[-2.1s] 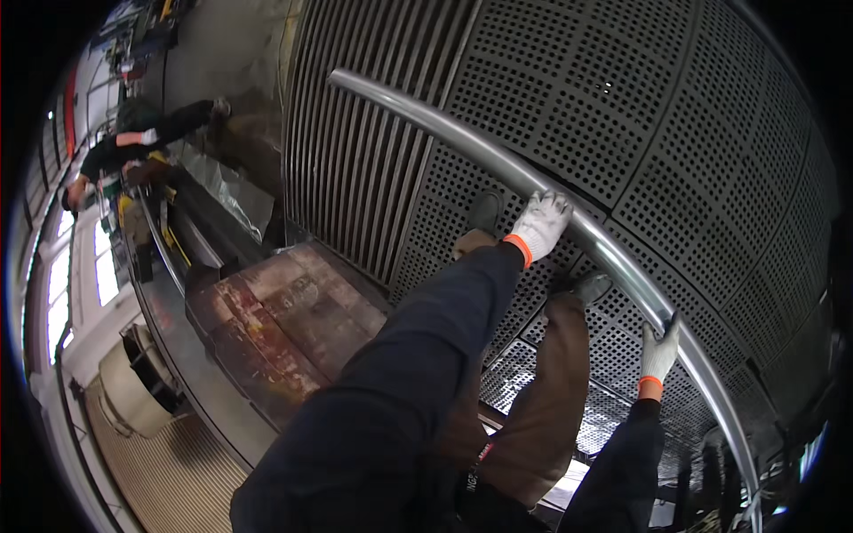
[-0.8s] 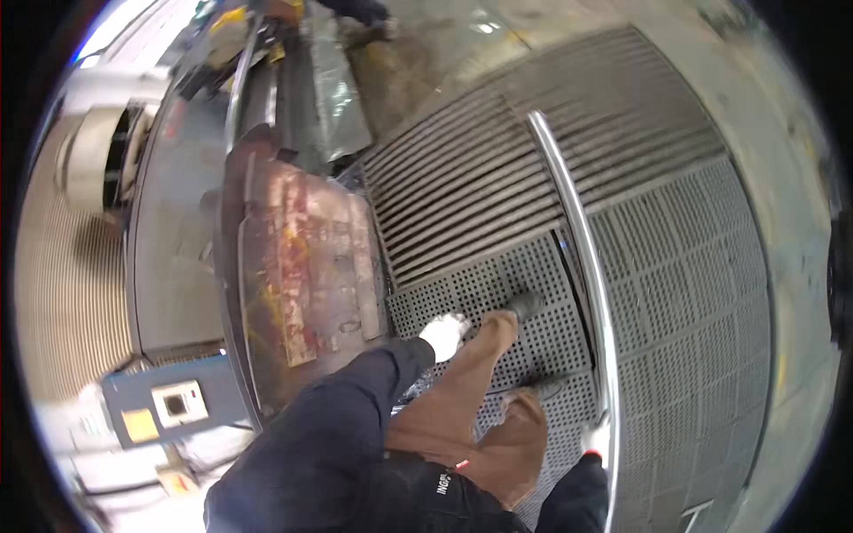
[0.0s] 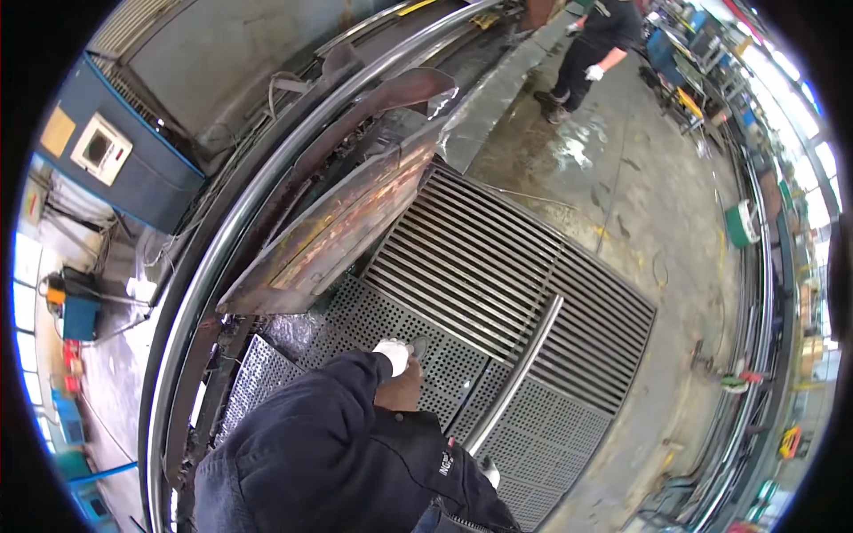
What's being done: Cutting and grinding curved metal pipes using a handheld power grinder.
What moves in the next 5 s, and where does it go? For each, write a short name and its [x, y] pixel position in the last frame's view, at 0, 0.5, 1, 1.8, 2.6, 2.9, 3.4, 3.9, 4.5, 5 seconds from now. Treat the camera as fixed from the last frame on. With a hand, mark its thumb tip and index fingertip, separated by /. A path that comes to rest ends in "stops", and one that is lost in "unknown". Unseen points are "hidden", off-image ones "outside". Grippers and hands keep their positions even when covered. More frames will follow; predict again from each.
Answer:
left hand: [407, 362]/[408, 356] [410, 319]/[409, 310] [385, 354]/[379, 352] [340, 366]/[337, 368] [333, 342]/[321, 341] [339, 356]/[334, 358] [369, 383]/[363, 389] [258, 510]/[255, 521] [362, 494]/[364, 506] [378, 496]/[383, 515]
right hand: [470, 465]/[486, 458] [521, 408]/[533, 398] [532, 339]/[536, 328] [459, 271]/[463, 263] [452, 232]/[455, 230] [403, 200]/[403, 200] [288, 185]/[284, 186] [207, 226]/[198, 219] [192, 299]/[178, 297] [159, 432]/[148, 428]

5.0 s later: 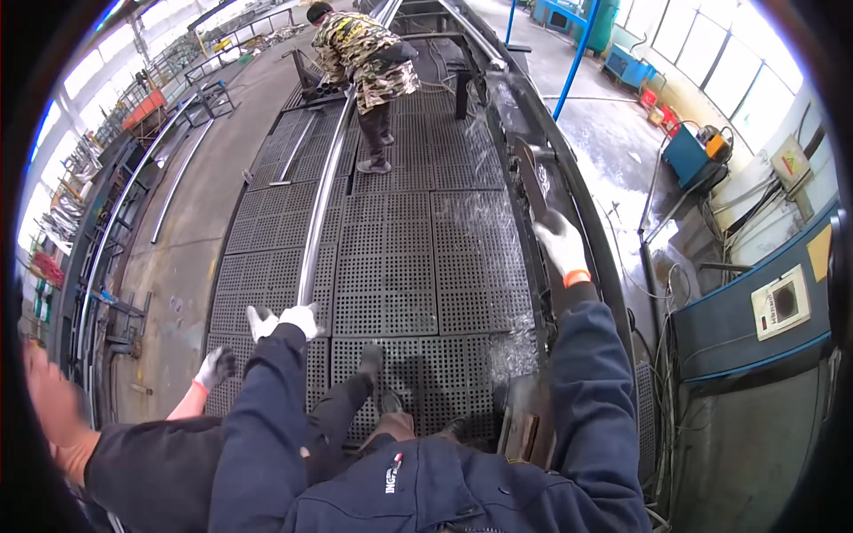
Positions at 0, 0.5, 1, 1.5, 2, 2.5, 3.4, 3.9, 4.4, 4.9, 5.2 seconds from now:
long curved steel pipes: [327, 180] [327, 180] [327, 180] [327, 180] [327, 180] [303, 195] [254, 155] [236, 144] [231, 111] [245, 117] [248, 117]
left hand: [323, 330]/[312, 308] [429, 376]/[428, 355] [321, 451]/[310, 445] [304, 425]/[294, 420] [292, 348]/[280, 347] [300, 296]/[307, 311] [242, 263]/[258, 285] [234, 236]/[246, 268] [249, 268]/[262, 295] [265, 285]/[284, 311] [280, 286]/[300, 315]
right hand: [537, 226]/[552, 210] [499, 240]/[508, 224] [426, 362]/[428, 353] [352, 322]/[359, 319] [328, 235]/[334, 243] [321, 181]/[324, 190] [312, 124]/[313, 133] [283, 136]/[277, 142] [263, 153]/[261, 161] [284, 158]/[274, 168] [278, 152]/[272, 157]

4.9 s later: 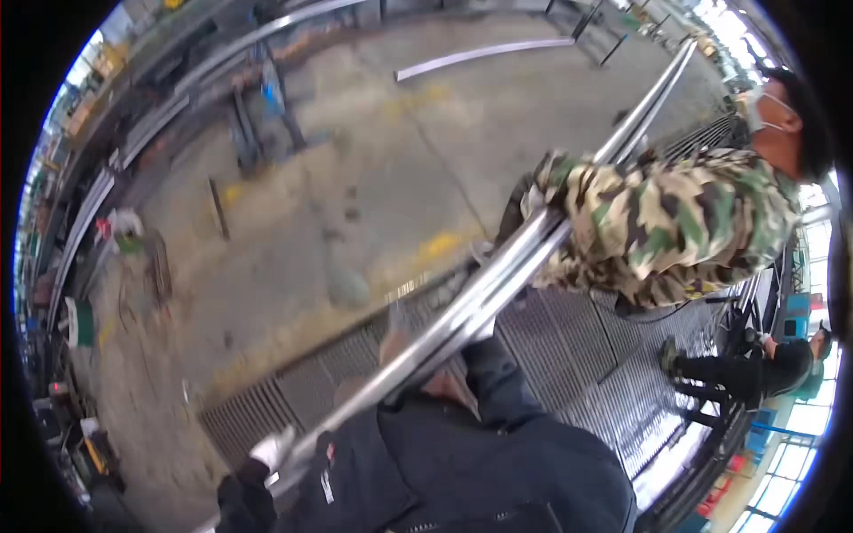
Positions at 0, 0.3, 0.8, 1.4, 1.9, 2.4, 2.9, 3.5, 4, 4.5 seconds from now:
long curved steel pipes: [467, 309] [468, 341] [422, 362] [439, 269] [409, 216] [407, 172] [413, 185] [424, 173] [372, 222] [442, 189]
left hand: [290, 431]/[289, 449] [296, 463]/[295, 473] [324, 440]/[322, 464] [315, 378]/[317, 392] [273, 313]/[269, 335] [298, 256]/[299, 264] [297, 260]/[295, 283] [290, 257]/[284, 277] [312, 242]/[307, 268] [286, 270]/[273, 296]
right hand: [480, 299]/[454, 299] [472, 316]/[454, 321] [469, 306]/[453, 308] [480, 270]/[466, 272] [442, 238]/[427, 240] [447, 186]/[433, 190] [404, 211]/[392, 208] [463, 177]/[453, 182] [466, 167]/[460, 171] [461, 197]/[450, 193]

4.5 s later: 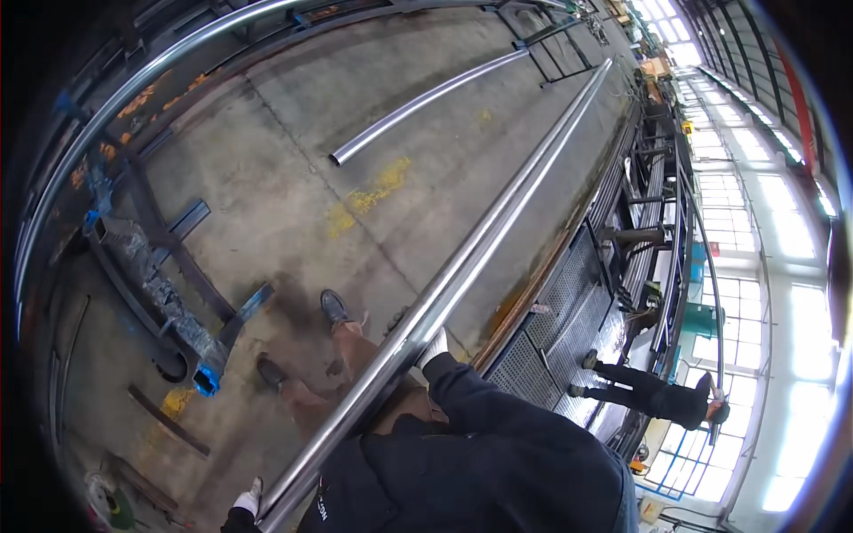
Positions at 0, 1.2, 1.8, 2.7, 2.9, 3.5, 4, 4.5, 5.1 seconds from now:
long curved steel pipes: [416, 333] [333, 346] [287, 354] outside stops
left hand: [256, 480]/[254, 498] [310, 335]/[310, 347] [261, 351]/[259, 358] [269, 437]/[271, 435] [297, 491]/[301, 485] outside outside outside outside
right hand: [427, 315]/[412, 312] [347, 317]/[345, 313] [362, 263]/[357, 265] [290, 374]/[292, 362] [268, 415]/[268, 407] outside outside outside outside

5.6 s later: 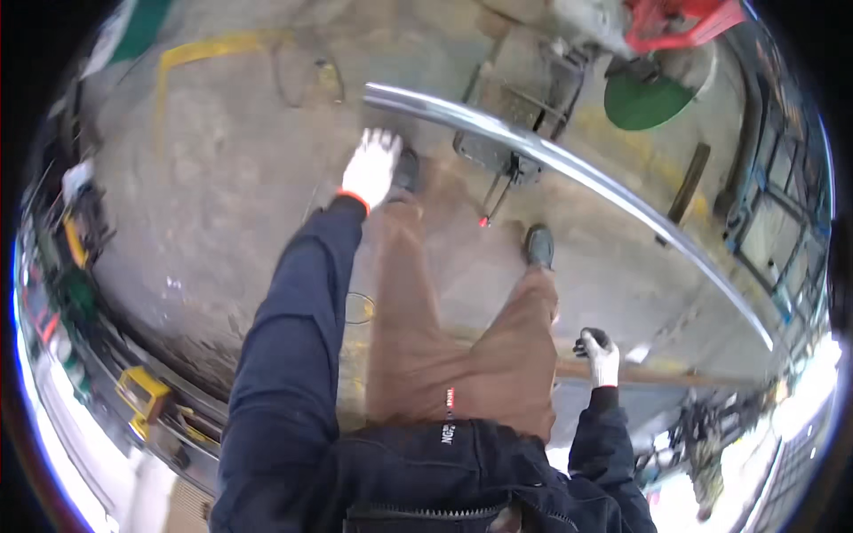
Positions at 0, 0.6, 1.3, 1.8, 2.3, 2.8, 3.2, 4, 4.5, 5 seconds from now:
long curved steel pipes: [653, 220] [626, 185] [611, 162] [603, 155] [574, 137] [578, 143] [605, 162] [643, 183] stops
left hand: [394, 179]/[393, 134] [408, 99]/[422, 76] [400, 86]/[410, 56] [403, 86]/[408, 62] [364, 63]/[362, 59] [373, 64]/[370, 64] [395, 66]/[389, 69] [491, 87]/[479, 83] [487, 101]/[482, 88] [489, 99]/[482, 88]
right hand: [587, 333]/[585, 332] [485, 275]/[489, 272] [491, 185]/[499, 189] [499, 178]/[502, 181] [503, 178]/[505, 183] [506, 171]/[512, 175] [504, 171]/[510, 180] [498, 166]/[509, 177] [500, 165]/[507, 177] [507, 170]/[511, 181]

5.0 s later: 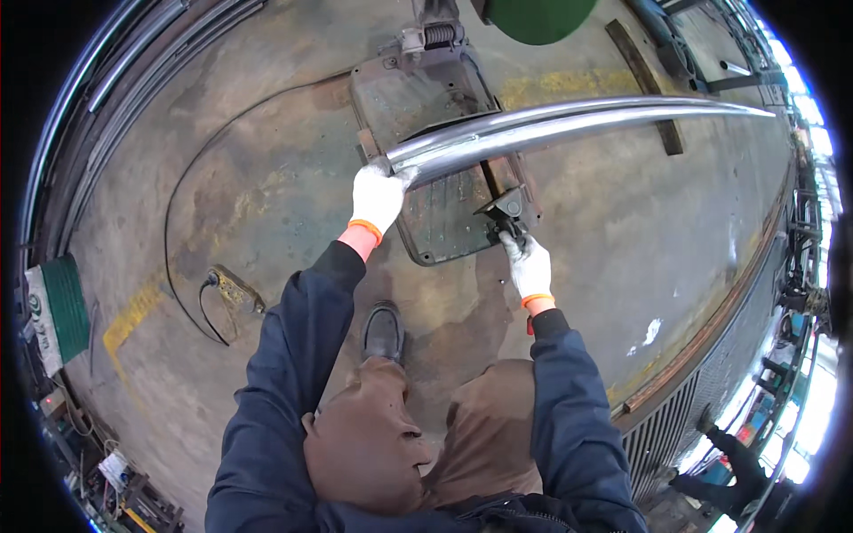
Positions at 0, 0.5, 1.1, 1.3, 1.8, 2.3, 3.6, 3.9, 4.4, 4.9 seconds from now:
long curved steel pipes: [626, 109] [618, 100] [624, 103] [623, 101] [629, 102] [625, 107] [631, 108] [651, 108] [654, 105] [665, 104]
left hand: [413, 167]/[396, 164] [412, 159]/[391, 156] [413, 157]/[393, 156] [412, 156]/[391, 155] [405, 180]/[380, 154] [408, 175]/[392, 136] [405, 166]/[390, 134] [413, 167]/[397, 133] [409, 169]/[394, 133] [405, 168]/[386, 131]
right hand: [506, 234]/[519, 242] [513, 230]/[525, 234] [515, 229]/[526, 229] [515, 230]/[527, 230] [516, 261]/[536, 245] [523, 279]/[528, 286] [543, 249]/[555, 237] [541, 260]/[533, 268] [545, 267]/[553, 258] [550, 267]/[552, 261]

